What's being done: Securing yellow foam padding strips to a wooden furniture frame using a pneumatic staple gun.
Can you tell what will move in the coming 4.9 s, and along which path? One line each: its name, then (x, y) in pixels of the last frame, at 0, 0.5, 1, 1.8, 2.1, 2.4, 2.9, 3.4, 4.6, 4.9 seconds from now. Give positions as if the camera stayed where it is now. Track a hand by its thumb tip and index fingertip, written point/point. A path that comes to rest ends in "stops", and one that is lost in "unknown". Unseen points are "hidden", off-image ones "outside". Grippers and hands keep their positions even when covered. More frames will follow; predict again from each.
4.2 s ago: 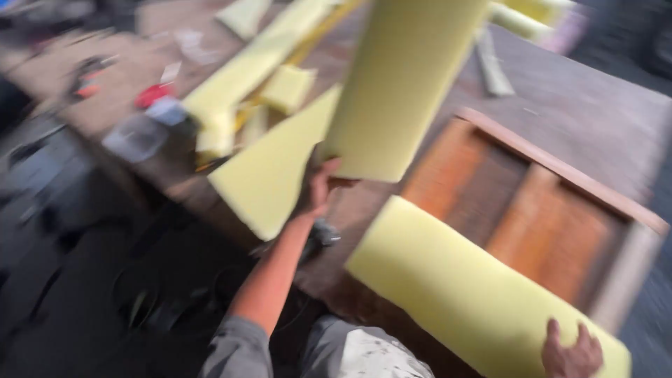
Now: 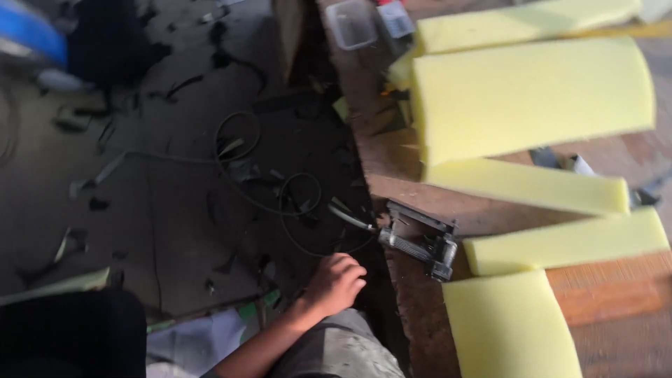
medium-width yellow foam block: hidden (355, 88) (355, 88) (343, 50) (321, 78) (251, 56) (353, 74) (495, 297) outside outside
left hand: (362, 279)/(363, 275) (270, 226)/(270, 224) (283, 170)/(282, 168) (292, 176)/(292, 168) (268, 155)/(260, 146) (249, 88)/(248, 88) (309, 150)/(301, 122) (388, 260)/(405, 249) (616, 374)/(593, 328) outside/(599, 345)

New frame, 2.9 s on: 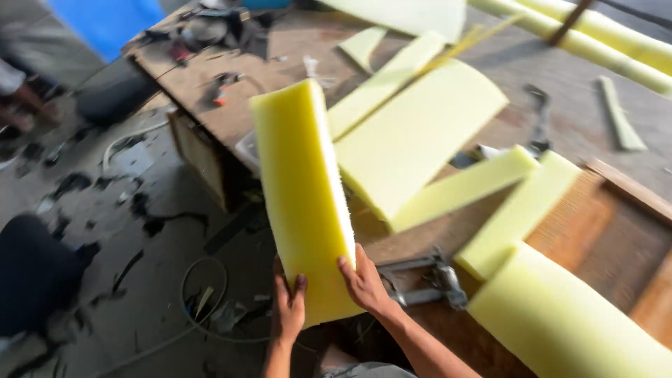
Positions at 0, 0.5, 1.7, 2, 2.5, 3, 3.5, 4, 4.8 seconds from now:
medium-width yellow foam block: (302, 200) (530, 309) outside outside outside outside outside outside outside
left hand: (298, 275)/(275, 253) (423, 325)/(428, 303) (650, 291)/(604, 263) (650, 303)/(619, 274) (652, 318)/(614, 286) (639, 328)/(606, 297) (635, 330)/(605, 297) (642, 333)/(640, 314) (639, 325)/(638, 316)
right hand: (342, 256)/(346, 251) (657, 258)/(626, 282) outside outside outside outside/(664, 330) (668, 339)/outside outside (664, 335)/outside

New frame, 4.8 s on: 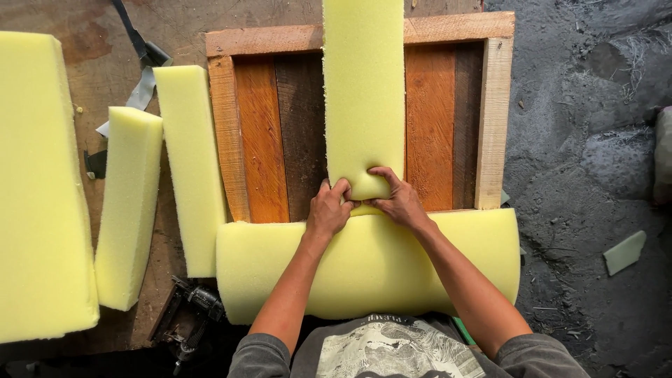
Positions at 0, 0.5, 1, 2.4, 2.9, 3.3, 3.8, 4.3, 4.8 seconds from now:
medium-width yellow foam block: (364, 97) (363, 103) (363, 101) (372, 110) (369, 108) (368, 109) (364, 105) (359, 113) (361, 114)
pneumatic staple gun: (187, 315) (187, 315) (187, 315) (187, 315) (187, 315) (239, 319) (349, 234) (349, 238) (367, 256)
left hand: (353, 205)/(346, 201) (354, 213)/(347, 203) (354, 215)/(350, 202) (258, 266)/(240, 249) (209, 338)/(182, 314) (261, 343)/(253, 349) (357, 258)/(352, 263) (356, 257)/(350, 259) (370, 284)/(363, 263)

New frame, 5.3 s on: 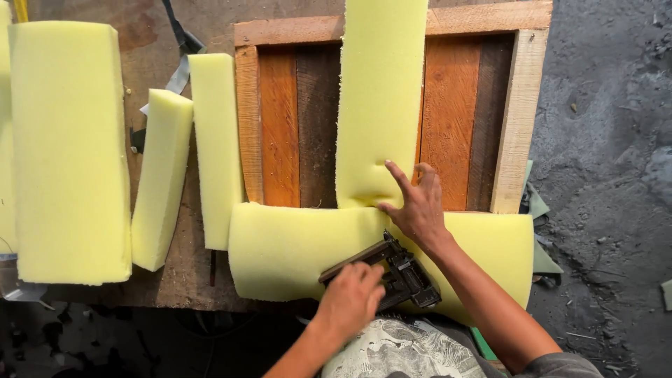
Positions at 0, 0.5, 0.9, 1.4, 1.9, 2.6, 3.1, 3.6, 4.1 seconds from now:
medium-width yellow foam block: (380, 100) (386, 86) (386, 87) (384, 85) (381, 89) (378, 94) stops
narrow yellow foam strip: (217, 150) (217, 150) (217, 150) (217, 150) (217, 150) (217, 150) (219, 153) (220, 70) (215, 90)
left hand: (380, 289)/(382, 265) (365, 203)/(365, 195) (361, 197)/(367, 196) (361, 197)/(361, 199) (355, 207)/(348, 201) (352, 216)/(343, 210) (218, 215)/(200, 215) (232, 174)/(232, 167) (237, 179)/(236, 173)
right hand: (380, 205)/(385, 166) (382, 204)/(378, 195) (383, 202)/(383, 203) (380, 205)/(382, 207) (387, 213)/(390, 208) (383, 213)/(387, 205) (344, 220)/(347, 203) (234, 214)/(253, 197) (235, 182)/(256, 148)

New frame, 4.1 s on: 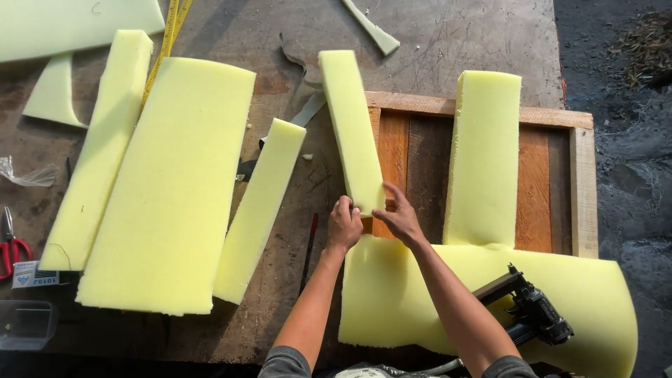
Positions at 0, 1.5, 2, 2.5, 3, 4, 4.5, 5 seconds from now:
narrow yellow foam strip: (352, 132) (381, 146) (368, 149) (373, 150) (373, 151) (377, 149) (372, 147) (362, 153)
left hand: (356, 211)/(352, 207) (353, 229)/(338, 228) (361, 233)/(353, 226) (360, 236)/(354, 231) (363, 213)/(353, 207) (366, 241)/(362, 220) (362, 227)/(358, 220) (416, 287)/(408, 274)
right hand: (374, 208)/(393, 181) (370, 233)/(370, 198) (367, 233)/(367, 206) (371, 232)/(369, 211) (372, 232)/(372, 210) (364, 234)/(363, 213) (364, 226)/(362, 220) (362, 228)/(361, 220)

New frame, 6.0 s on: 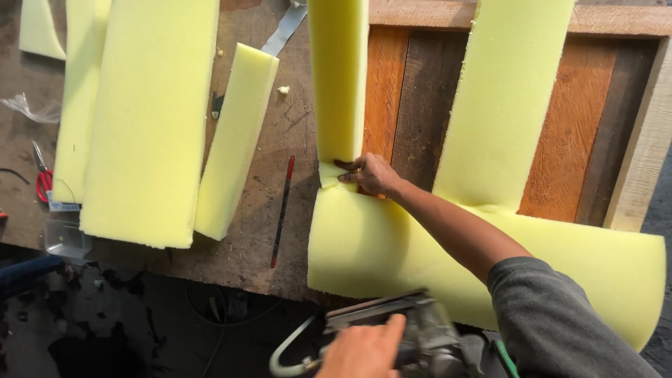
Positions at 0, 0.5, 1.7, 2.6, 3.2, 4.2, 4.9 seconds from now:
narrow yellow foam strip: (339, 84) (335, 81) (342, 93) (357, 74) (350, 75) (349, 84) (349, 84)
narrow yellow foam strip: (236, 141) (236, 141) (236, 141) (236, 141) (236, 141) (206, 113) (616, 53)
pneumatic staple gun: (404, 336) (322, 192) (317, 225) (294, 239) stops
left hand: (395, 373)/(396, 316) (323, 226)/(319, 230) (316, 248)/(307, 232) (336, 180)/(339, 182) (326, 191)/(331, 191) (218, 181)/(199, 162) (644, 216)/(607, 170)
right hand: (340, 180)/(342, 168) (342, 177)/(346, 178) (344, 178)/(347, 177) (354, 186)/(354, 182) (345, 189)/(355, 193) (381, 208)/(404, 185) outside

